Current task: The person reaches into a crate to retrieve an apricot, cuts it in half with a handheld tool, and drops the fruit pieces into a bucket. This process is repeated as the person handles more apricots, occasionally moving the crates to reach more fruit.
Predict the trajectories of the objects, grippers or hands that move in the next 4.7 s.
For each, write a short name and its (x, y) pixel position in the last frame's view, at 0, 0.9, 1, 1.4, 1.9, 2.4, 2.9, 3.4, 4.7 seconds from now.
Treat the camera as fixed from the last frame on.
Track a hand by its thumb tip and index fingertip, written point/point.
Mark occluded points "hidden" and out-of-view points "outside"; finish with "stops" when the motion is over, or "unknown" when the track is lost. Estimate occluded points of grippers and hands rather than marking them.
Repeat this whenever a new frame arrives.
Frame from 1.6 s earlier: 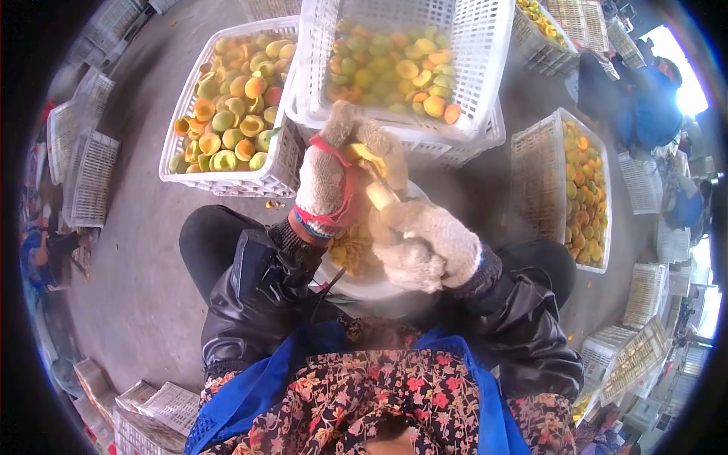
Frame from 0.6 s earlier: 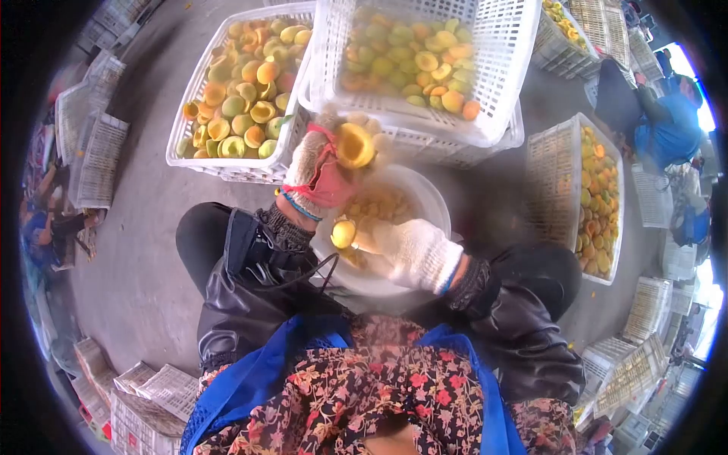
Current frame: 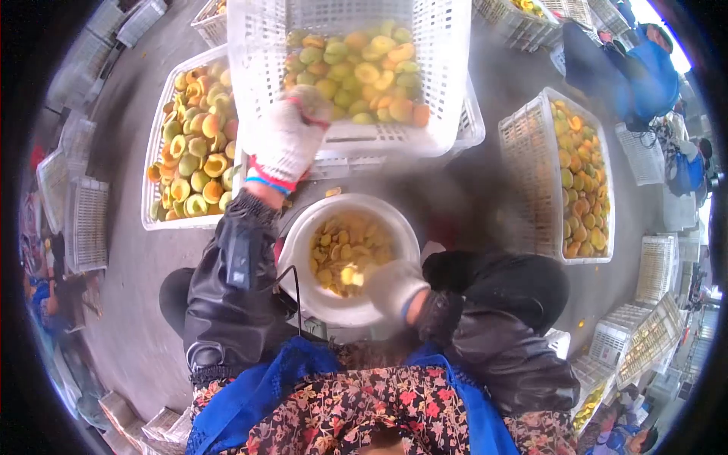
pitting knife with pale handle: (361, 279) (405, 255) (397, 252) (345, 256) (327, 232) (324, 236) (327, 243) (309, 256) (343, 287)
yellow-green apricot half: hidden (338, 111) (322, 136) (278, 177) (294, 219) (298, 219) (303, 215) (299, 218) hidden
left hand: (319, 111)/(315, 95) (324, 105)/(339, 96) (287, 136)/(308, 118) (248, 185)/(256, 163) (287, 219)/(297, 198) (269, 216)/(302, 199) (270, 200)/(306, 199) (273, 193)/(304, 189) (302, 71)/(300, 56)
right hand: (378, 287)/(378, 282) (399, 271)/(405, 269) (413, 268)/(418, 261) (362, 278)/(361, 267) (337, 269)/(328, 250) (331, 273)/(326, 254) (332, 290)/(328, 276) (328, 270)/(324, 291) (357, 295)/(364, 288)

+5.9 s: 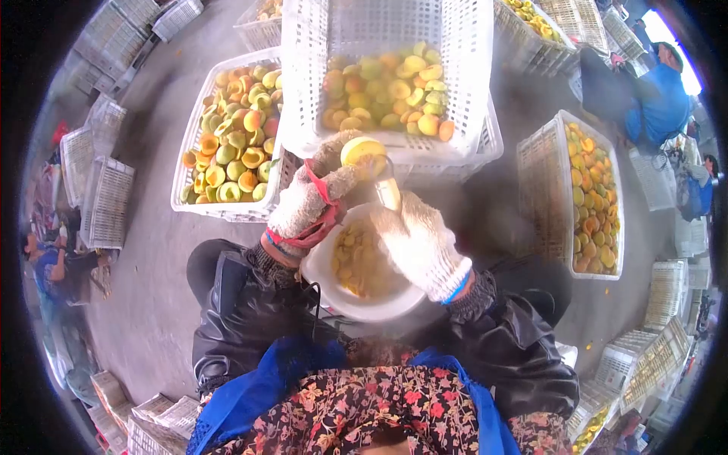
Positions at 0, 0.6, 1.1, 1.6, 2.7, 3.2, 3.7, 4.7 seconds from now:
pitting knife with pale handle: (388, 190) (382, 201) (373, 215) (365, 219) (366, 211) (367, 211) (362, 231) (344, 223)
yellow apricot half: (363, 155) (364, 176) (360, 186) (356, 192) (349, 187) (350, 189) (370, 199) (341, 185)
left hand: (341, 176)/(343, 152) (323, 188)/(341, 174) (335, 186)/(343, 162) (331, 193)/(334, 174) (334, 184)/(343, 173) (333, 178)/(348, 170) (353, 186)/(360, 192) (323, 158)/(342, 164)
right hand: (386, 233)/(381, 212) (379, 243)/(369, 217) (370, 262)/(362, 244) (361, 258)/(358, 256) (361, 257)/(359, 238) (356, 247)/(357, 226) (352, 254)/(358, 262) (342, 244)/(352, 262)

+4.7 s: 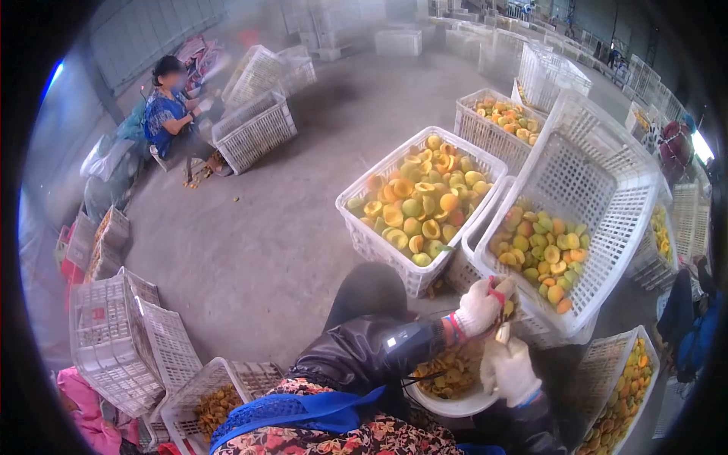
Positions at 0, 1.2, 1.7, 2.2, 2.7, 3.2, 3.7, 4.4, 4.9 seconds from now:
pitting knife with pale handle: (503, 332) (490, 332) (502, 325) (496, 325) (503, 332) (501, 342) (488, 338) (473, 333) (472, 335)
yellow apricot half: (507, 306) (488, 310) (495, 305) (498, 306) (504, 314) hidden hidden (484, 314) (483, 307)
left hand: (512, 283)/(516, 293) (487, 292)/(489, 287) (494, 291)/(498, 278) (488, 288)/(494, 287) (502, 302)/(514, 285) (497, 300)/(503, 296) (487, 267)/(489, 286) (488, 277)/(493, 294) (478, 282)/(489, 290)
right hand: (492, 344)/(489, 359) (475, 350)/(484, 331) (492, 340)/(500, 326) (470, 353)/(472, 343) (492, 348)/(482, 352) (486, 355)/(486, 359) (474, 332)/(476, 331) (460, 346)/(458, 356) (469, 343)/(474, 331)

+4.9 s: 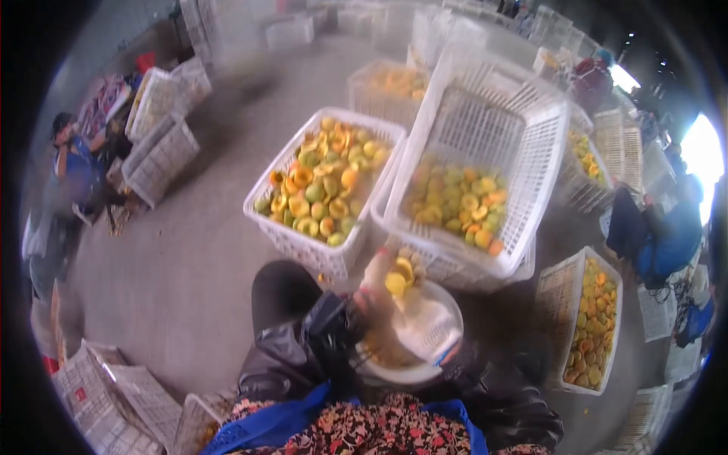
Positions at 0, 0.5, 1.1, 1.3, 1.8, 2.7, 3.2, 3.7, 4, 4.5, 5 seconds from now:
pitting knife with pale handle: (399, 300) (406, 308) (419, 297) (421, 304) (426, 324) (440, 280) (428, 283) (415, 283) (415, 285) (411, 291) (403, 291)
yellow apricot half: (403, 271) (342, 207) hidden hidden hidden hidden hidden hidden hidden hidden hidden
orange apricot half: hidden hidden hidden hidden hidden (437, 253) (415, 259) (407, 263) (407, 264) (405, 270) (409, 271)
apricot pit with yellow flesh: (395, 283) (406, 298) (415, 286) hidden hidden hidden hidden hidden hidden hidden hidden
left hand: (390, 248)/(403, 253) (330, 198)/(347, 187) (395, 233)/(391, 218) (416, 295)/(423, 280) (435, 253)/(436, 243) (423, 260)/(423, 237) (403, 283)/(405, 254) (397, 265)/(393, 250) (390, 263)/(396, 241) (399, 260)/(404, 245) (392, 252)/(412, 242)
right hand: (399, 309)/(400, 297) (401, 312)/(410, 304) (420, 311)/(420, 299) (423, 322)/(424, 313) (431, 340)/(429, 331) (432, 310)/(434, 294) (422, 310)/(424, 292) (415, 332)/(412, 305) (408, 325)/(405, 304) (403, 322)/(399, 320) (399, 323)/(398, 305)

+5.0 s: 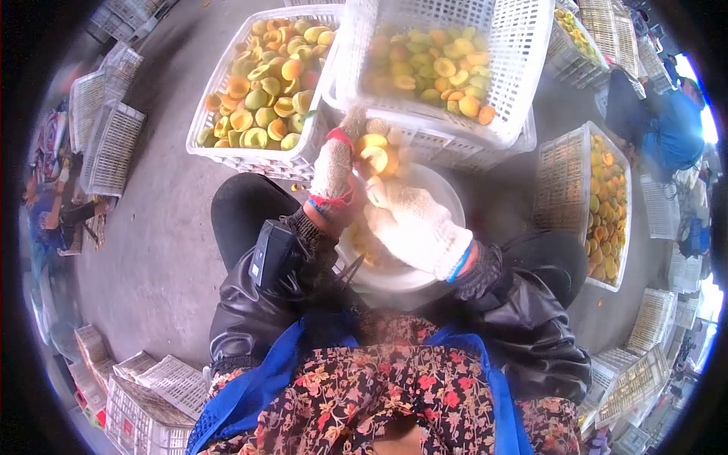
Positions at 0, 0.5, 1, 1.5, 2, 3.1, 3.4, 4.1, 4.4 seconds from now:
pitting knife with pale handle: (374, 182) (372, 186) (361, 186) (378, 214) (387, 236) (405, 164) (396, 166) (394, 178) (393, 179)
yellow-orange apricot half: hidden hidden hidden hidden hidden (367, 132) (374, 146) (382, 147) (380, 150)
left hand: (346, 135)/(372, 116) (345, 138)/(355, 131) (346, 128)/(366, 135) (228, 90)/(228, 89) (336, 82)/(338, 75) (346, 115)/(358, 113) (342, 162)/(355, 147) (365, 116)/(389, 128) (362, 118)/(383, 126)
right hand: (378, 227)/(371, 202) (378, 218)/(369, 193) (363, 201)/(365, 214) (385, 232)/(386, 224) (408, 248)/(400, 236) (408, 192)/(407, 173) (398, 210)/(389, 183) (390, 223)/(384, 205) (384, 210)/(388, 203)

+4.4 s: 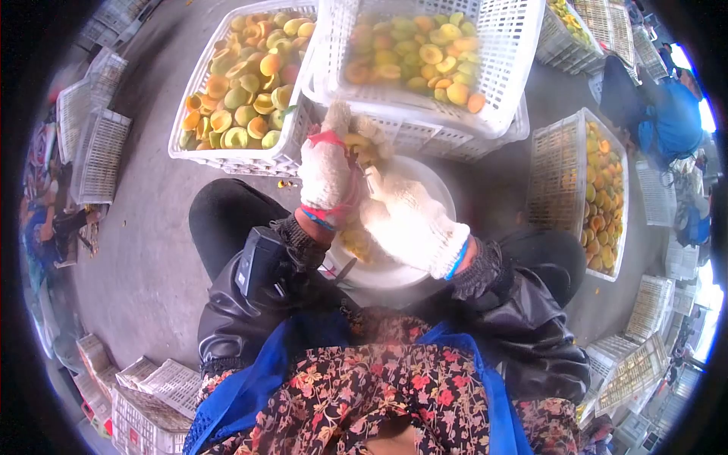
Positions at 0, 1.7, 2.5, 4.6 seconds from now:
pitting knife with pale handle: (372, 179) hidden (400, 213) (339, 181)
left hand: (337, 114)/(361, 121) (390, 45)/(403, 36) (393, 70)/(393, 67) (309, 146)/(304, 135)
right hand: (364, 214)/(368, 204) (389, 247)/(398, 243) (406, 236)/(401, 211) (333, 212)/(336, 218)

